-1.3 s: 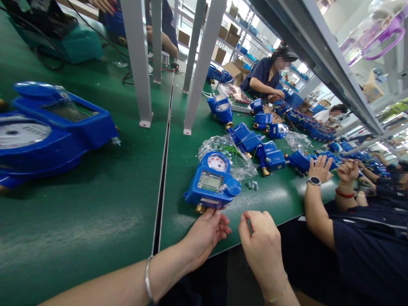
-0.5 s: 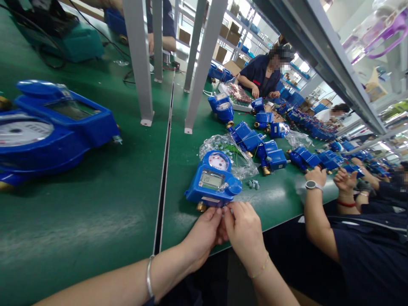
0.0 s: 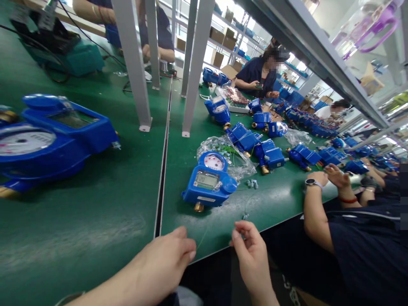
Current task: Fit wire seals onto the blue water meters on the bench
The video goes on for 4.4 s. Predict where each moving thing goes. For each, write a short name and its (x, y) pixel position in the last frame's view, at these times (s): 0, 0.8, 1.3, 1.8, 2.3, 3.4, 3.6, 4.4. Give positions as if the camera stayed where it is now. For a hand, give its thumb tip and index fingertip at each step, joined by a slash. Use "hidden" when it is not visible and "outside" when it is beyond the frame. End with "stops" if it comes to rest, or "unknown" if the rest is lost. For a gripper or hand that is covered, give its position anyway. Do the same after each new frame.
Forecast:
light blue wire seal: (243, 235) (241, 237) (236, 239) (235, 238) (234, 238) (229, 239) stops
left hand: (194, 252)/(188, 271) (221, 233)/(220, 239) (219, 240)/(219, 247) (217, 239)/(220, 245) (216, 238)/(219, 245) (219, 240)/(220, 248) (222, 237)/(221, 247) (223, 236)/(223, 245)
right hand: (236, 234)/(236, 227) (249, 232)/(245, 232) (243, 231)/(239, 234) (240, 231)/(237, 234) (240, 229)/(237, 234) (236, 233)/(233, 237) (237, 230)/(232, 237) (229, 253)/(229, 234)

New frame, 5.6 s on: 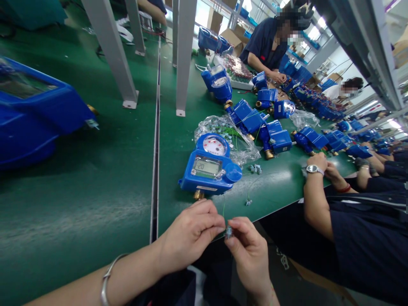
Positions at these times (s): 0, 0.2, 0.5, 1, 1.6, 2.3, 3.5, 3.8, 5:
light blue wire seal: (229, 231) (229, 230) (224, 227) (222, 226) (223, 227) (226, 224) (220, 225) (221, 223) (219, 212)
left hand: (221, 226)/(225, 235) (224, 228)/(227, 217) (227, 227)/(224, 230) (220, 225)/(225, 238) (221, 224)/(226, 233) (221, 221)/(224, 218) (222, 214)/(212, 233) (225, 211)/(215, 229) (221, 203)/(217, 219)
right hand: (228, 240)/(228, 226) (229, 238)/(228, 224) (229, 234)/(230, 217) (226, 230)/(219, 243) (224, 234)/(218, 239) (228, 226)/(225, 241) (221, 231)/(217, 225) (223, 223)/(219, 232) (223, 211)/(216, 218)

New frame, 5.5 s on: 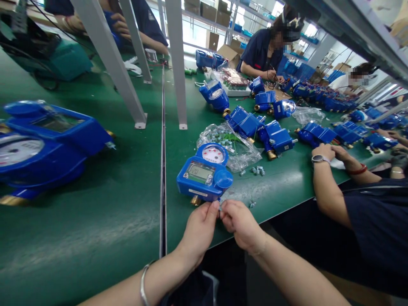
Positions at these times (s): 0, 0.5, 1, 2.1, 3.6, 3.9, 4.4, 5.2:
blue water meter: (205, 174) (213, 175) (230, 178) (223, 179) (227, 179) stops
light blue wire seal: (221, 207) (237, 197) (253, 187) stops
light blue wire seal: (252, 204) (251, 202) (291, 269) (254, 215) (255, 203) (252, 205) (238, 207) (253, 231)
left hand: (220, 202)/(219, 217) (201, 202)/(198, 205) (226, 205)/(217, 184) (208, 195)/(211, 205) (208, 198)/(214, 206) (208, 199)/(215, 204) (202, 210)/(210, 209) (210, 229)/(211, 237)
right hand: (224, 207)/(224, 219) (247, 205)/(246, 200) (291, 257)/(284, 256) (250, 224)/(248, 218) (253, 209)/(253, 203) (250, 210)/(250, 205) (234, 214)/(233, 199) (253, 233)/(248, 224)

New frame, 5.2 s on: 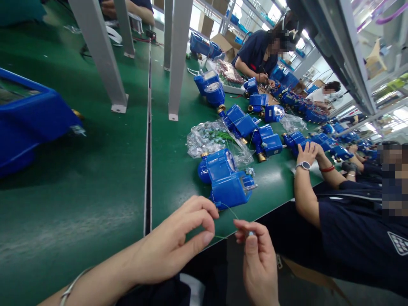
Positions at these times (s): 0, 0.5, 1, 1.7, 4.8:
light blue wire seal: (251, 235) (235, 237) (229, 241) (223, 241) hidden
right hand: (251, 237)/(245, 228) (237, 249)/(246, 235) (231, 253)/(242, 242) (223, 257)/(234, 234) (325, 139)/(301, 146)

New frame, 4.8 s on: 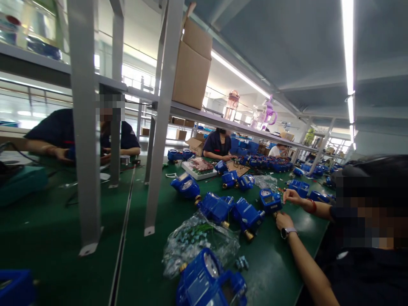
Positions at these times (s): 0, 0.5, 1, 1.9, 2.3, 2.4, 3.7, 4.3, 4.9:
blue water meter: (210, 284) (210, 284) (210, 284) (210, 284) (210, 284) (210, 284) outside (218, 301) (218, 301)
light blue wire seal: (249, 301) (249, 301) (249, 301) (249, 301) (249, 301) (249, 301) (251, 303) (242, 273) (242, 273)
right hand: (289, 204)/(276, 217) (264, 225)/(254, 229) unknown

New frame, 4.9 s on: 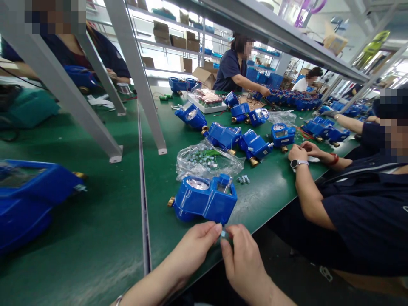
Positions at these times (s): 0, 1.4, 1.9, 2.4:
blue water meter: (205, 200) (207, 215) (155, 238) (52, 281)
light blue wire seal: (229, 184) (223, 198) (148, 216) outside
blue water meter: (32, 201) (32, 201) (30, 214) (27, 224)
left hand: (225, 226)/(218, 242) (85, 238)/(84, 223) outside outside
right hand: (225, 241)/(221, 240) (222, 224)/(238, 199) unknown

